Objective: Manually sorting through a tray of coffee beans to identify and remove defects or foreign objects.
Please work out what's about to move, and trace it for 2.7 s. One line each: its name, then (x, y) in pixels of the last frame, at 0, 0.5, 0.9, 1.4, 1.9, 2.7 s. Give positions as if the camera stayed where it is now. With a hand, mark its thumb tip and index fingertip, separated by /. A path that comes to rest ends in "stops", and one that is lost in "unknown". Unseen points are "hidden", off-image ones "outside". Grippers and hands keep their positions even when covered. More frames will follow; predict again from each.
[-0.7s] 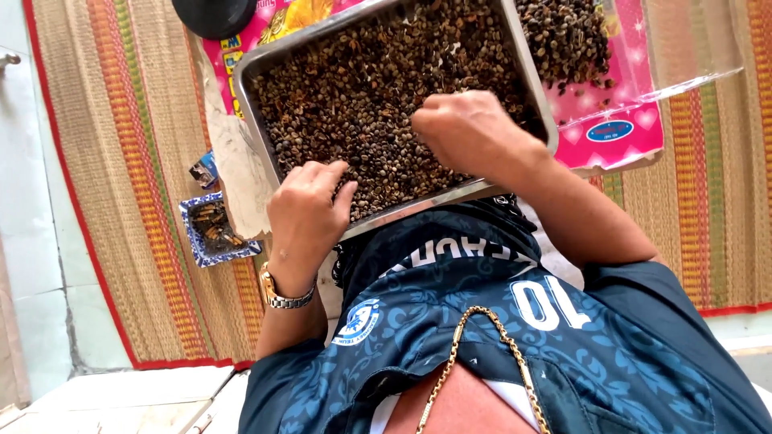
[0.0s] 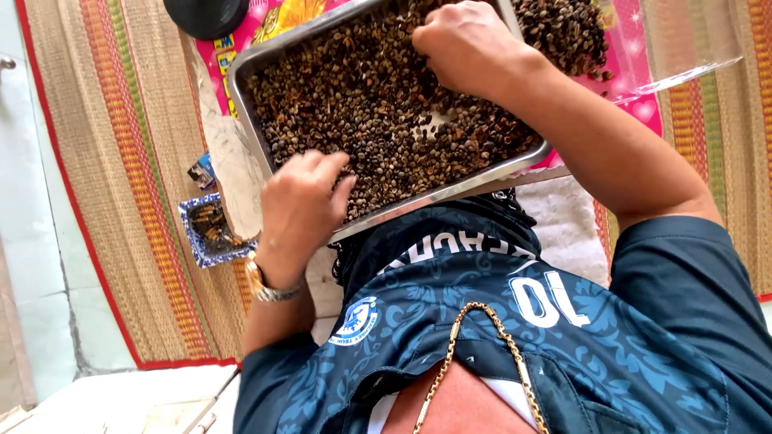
small pinch of dark coffee beans: hidden hidden (440, 106) (426, 89) hidden hidden
left hand: (345, 177)/(342, 157) (366, 71)/(361, 80) (356, 86)/(353, 83) (404, 87)/(400, 83) (345, 119)/(338, 109) (350, 182)/(349, 186)
right hand: (440, 52)/(435, 54) (452, 73)/(444, 69) (436, 88)/(437, 85) (436, 69)/(415, 72) outside outside

